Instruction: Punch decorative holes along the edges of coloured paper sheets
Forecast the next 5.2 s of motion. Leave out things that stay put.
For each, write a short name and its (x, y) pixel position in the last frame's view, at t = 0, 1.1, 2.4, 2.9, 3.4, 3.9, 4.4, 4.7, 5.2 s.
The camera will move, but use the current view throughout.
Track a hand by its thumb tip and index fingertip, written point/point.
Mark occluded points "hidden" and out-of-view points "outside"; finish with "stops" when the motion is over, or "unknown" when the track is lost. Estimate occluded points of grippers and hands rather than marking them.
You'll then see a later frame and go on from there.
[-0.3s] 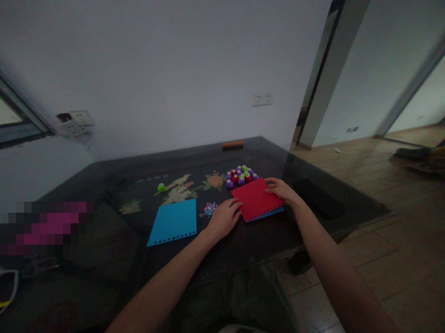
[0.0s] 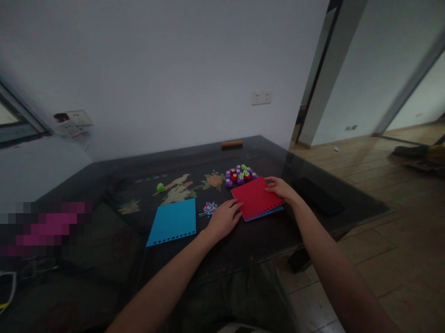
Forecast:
blue paper sheet: (174, 221) (174, 221) (174, 221) (174, 221) (174, 221) (174, 221) (173, 220) (174, 220) (168, 209)
left hand: (241, 213)/(244, 204) (242, 215)/(244, 205) (242, 215)/(244, 205) (226, 202)/(230, 192) (160, 202)/(162, 202) (166, 215)/(165, 204) (165, 215)/(165, 205) (162, 212)/(161, 205) (156, 198)/(155, 196)
right hand: (264, 189)/(262, 181) (268, 190)/(266, 185) (266, 190)/(264, 186) (264, 184)/(263, 183) (206, 195)/(203, 192) (186, 212)/(193, 197) (187, 213)/(192, 200) (190, 209)/(193, 199) (184, 195)/(185, 190)

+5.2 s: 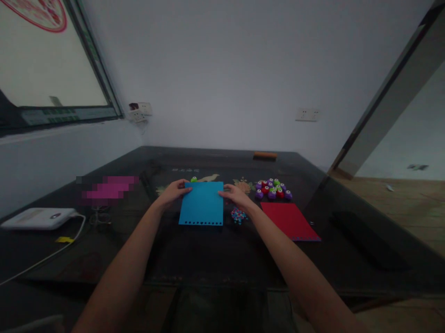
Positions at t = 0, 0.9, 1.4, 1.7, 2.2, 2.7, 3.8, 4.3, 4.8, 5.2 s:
blue paper sheet: (203, 203) (214, 192) (242, 188) (244, 188) (246, 188) (257, 181) (258, 182) (258, 182) stops
small green craft punch: (194, 179) (194, 179) (194, 179) (195, 180) (198, 180) (221, 182) (229, 195) stops
left hand: (193, 189)/(191, 186) (188, 178)/(191, 183) (189, 179)/(189, 177) (198, 182)/(196, 179) (203, 182)/(199, 178) (226, 185)/(225, 181) (231, 200)/(231, 195) stops
right hand: (218, 193)/(218, 189) (220, 198)/(220, 190) (244, 196)/(245, 189) (246, 197)/(246, 190) (248, 198)/(248, 190) (257, 191)/(258, 184) (259, 190)/(263, 183) (258, 191)/(261, 183) (257, 192)/(259, 185) (256, 193)/(258, 185)

